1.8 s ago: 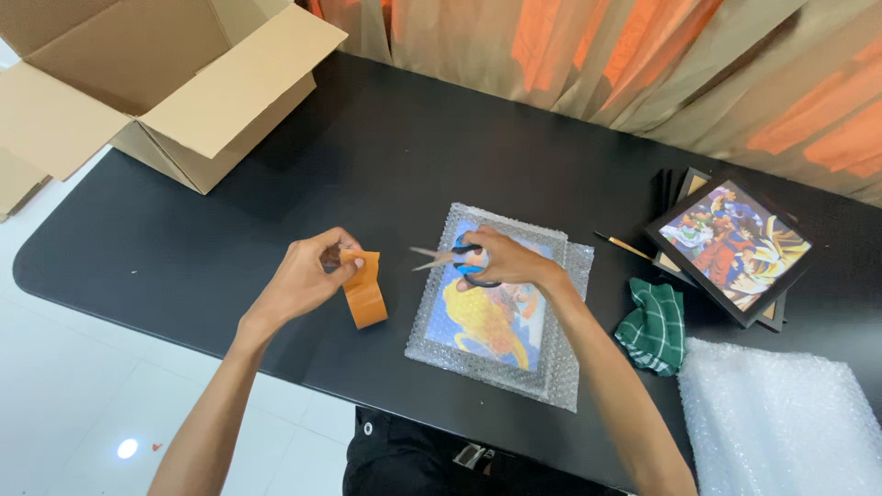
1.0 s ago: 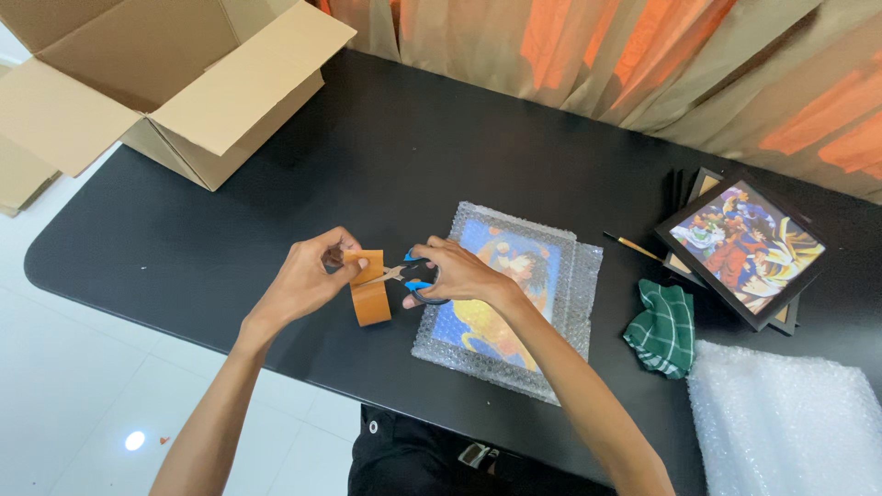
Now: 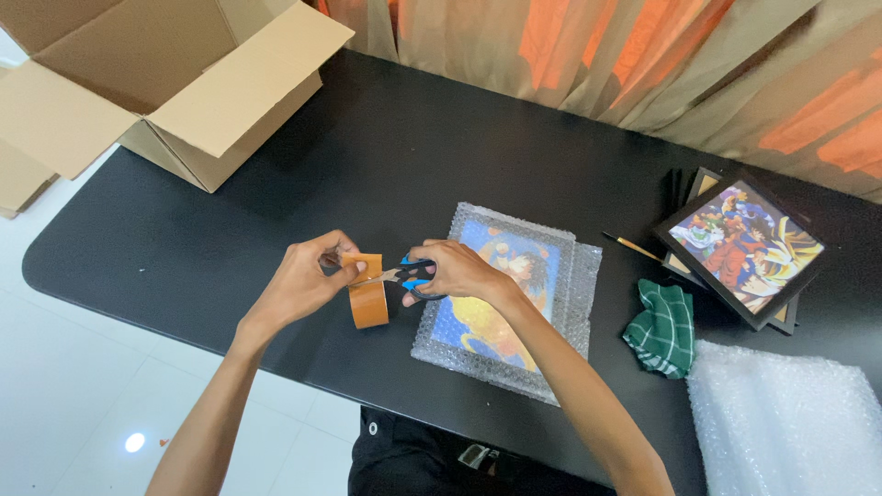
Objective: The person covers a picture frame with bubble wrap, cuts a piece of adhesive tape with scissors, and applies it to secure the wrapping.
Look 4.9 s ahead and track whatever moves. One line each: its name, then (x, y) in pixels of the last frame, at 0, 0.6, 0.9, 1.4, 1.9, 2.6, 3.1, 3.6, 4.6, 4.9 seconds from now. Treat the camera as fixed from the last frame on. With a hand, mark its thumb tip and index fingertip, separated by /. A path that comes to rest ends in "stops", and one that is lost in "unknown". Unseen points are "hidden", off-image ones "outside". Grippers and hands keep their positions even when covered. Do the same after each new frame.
blue-handled scissors: (400, 276) (402, 277) (403, 277) (410, 280) (457, 334) (468, 326) stops
piece of brown tape: hidden hidden hidden (358, 250) (428, 264) (446, 276) (448, 278) (449, 280) (449, 295) (439, 302)
left hand: (356, 270)/(359, 267) (358, 271)/(361, 268) (359, 273)/(361, 267) (354, 255)/(359, 241) (428, 258)/(414, 241) (446, 268)/(434, 256) (449, 272)/(435, 256) (453, 277)/(442, 255) (451, 289)/(445, 264) (443, 290)/(435, 260)
right hand: (413, 297)/(406, 268) (419, 292)/(416, 282) (420, 292)/(422, 287) (421, 307)/(421, 279) (439, 344)/(444, 347) (445, 338)/(454, 342) (442, 343)/(453, 347) (446, 347)/(458, 354) (445, 350)/(468, 362) (450, 354)/(485, 359)

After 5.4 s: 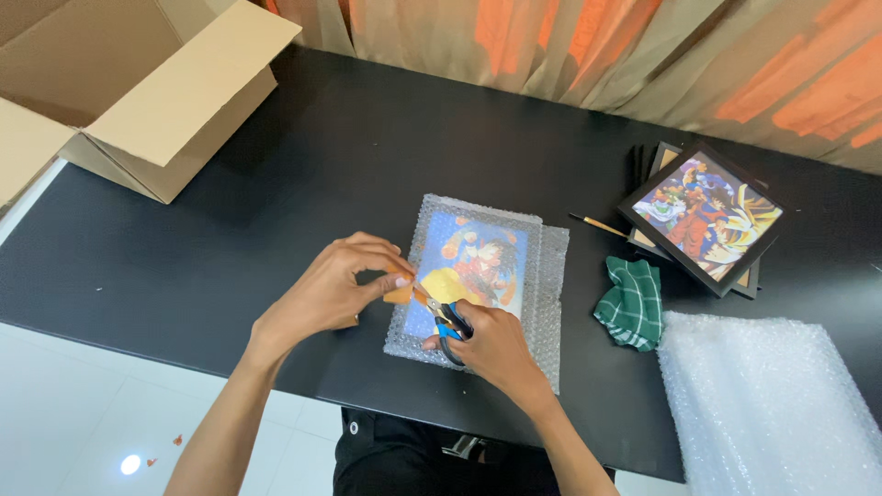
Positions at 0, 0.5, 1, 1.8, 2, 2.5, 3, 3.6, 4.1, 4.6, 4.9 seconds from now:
blue-handled scissors: (444, 320) (394, 254) (338, 216) (352, 232) stops
piece of brown tape: (398, 293) (373, 270) (387, 261) (494, 275) (520, 286) (590, 348) (571, 368) (579, 365) (579, 359) (536, 341) (543, 327)
piece of brown tape: (416, 285) (391, 246) (413, 238) (526, 255) (588, 252) (613, 238) (610, 239) (599, 231) (576, 216) (570, 212) (564, 210)
left hand: (409, 278)/(410, 281) (380, 251)/(391, 251) (394, 247)/(402, 237) (503, 257)/(513, 252) (532, 271)/(543, 268) (602, 344)/(597, 337) (581, 369)/(560, 360) (584, 366)/(567, 365) (595, 358)/(566, 352) (543, 335)/(538, 338) (548, 315)/(551, 310)
right hand: (444, 334)/(463, 334) (392, 276)/(404, 272) (341, 233)/(357, 231) (528, 260)/(526, 262) (595, 256)/(596, 259) (613, 237)/(591, 250) (613, 238)/(589, 253) (602, 227)/(571, 245) (580, 210)/(545, 230) (577, 208)/(538, 231) (570, 207)/(537, 232)

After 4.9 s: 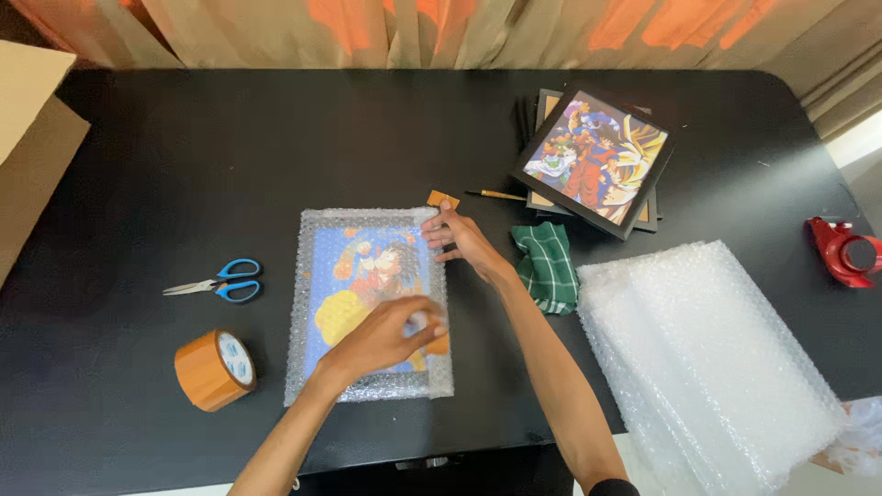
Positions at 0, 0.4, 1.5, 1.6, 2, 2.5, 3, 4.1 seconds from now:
piece of brown tape: (437, 343) (441, 319) (428, 312) stops
piece of brown tape: (442, 200) (432, 206) (428, 216) (428, 216) hidden hidden hidden (414, 229)
left hand: (438, 330)/(444, 320) (443, 310)/(447, 285) (427, 299)/(433, 283) stops
right hand: (443, 197)/(424, 227) (431, 201)/(423, 224) (428, 221)/(433, 229) (428, 225)/(432, 231) (422, 225)/(429, 234) (410, 230)/(425, 232) (409, 237)/(422, 226) (439, 219)/(443, 214)

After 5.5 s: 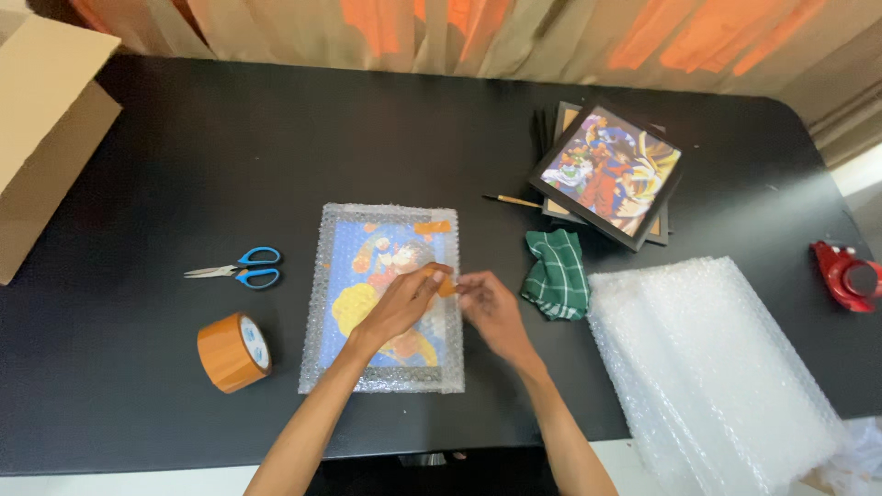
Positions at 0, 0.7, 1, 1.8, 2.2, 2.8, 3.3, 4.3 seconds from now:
piece of brown tape: (446, 287) (460, 310) (476, 319) (468, 330) (464, 338) (477, 355) (458, 369) (448, 369)
left hand: (441, 272)/(457, 275) (455, 329)/(459, 284) (446, 366)/(463, 307) (450, 328)/(450, 290) (447, 336)/(456, 300) (448, 366)/(443, 361) (449, 365)/(446, 371) (435, 367)/(435, 372)
right hand: (458, 295)/(459, 282) (492, 304)/(482, 312) (498, 315)/(498, 327) (497, 328)/(500, 330) (476, 334)/(476, 316) (485, 355)/(493, 361) (468, 365)/(476, 372) (457, 390)/(481, 353)

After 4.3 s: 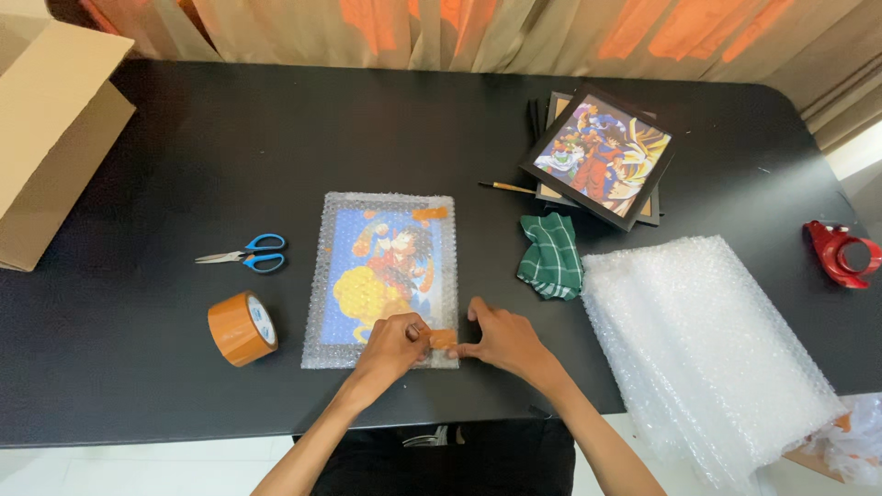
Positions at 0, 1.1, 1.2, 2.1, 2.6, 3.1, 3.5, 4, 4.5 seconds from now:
bubble-wrapped picture frame: (383, 280) (383, 280) (383, 280) (383, 280) (383, 280) (383, 280) (383, 280) (380, 282) (388, 254)
left hand: (430, 337)/(430, 342) (414, 340)/(412, 334) (408, 340)/(404, 320) (383, 356)/(387, 343) (383, 366)/(389, 344) (381, 366)/(388, 343) (386, 371)/(388, 347) (336, 318)/(321, 297) (324, 259)/(320, 255)
right hand: (451, 358)/(474, 325) (452, 346)/(444, 351) (452, 346)/(443, 353) (427, 249)/(441, 211) (389, 239)/(407, 207) (413, 344)/(421, 285) (412, 343)/(411, 295) (437, 321)/(456, 295) (452, 267)/(457, 259)

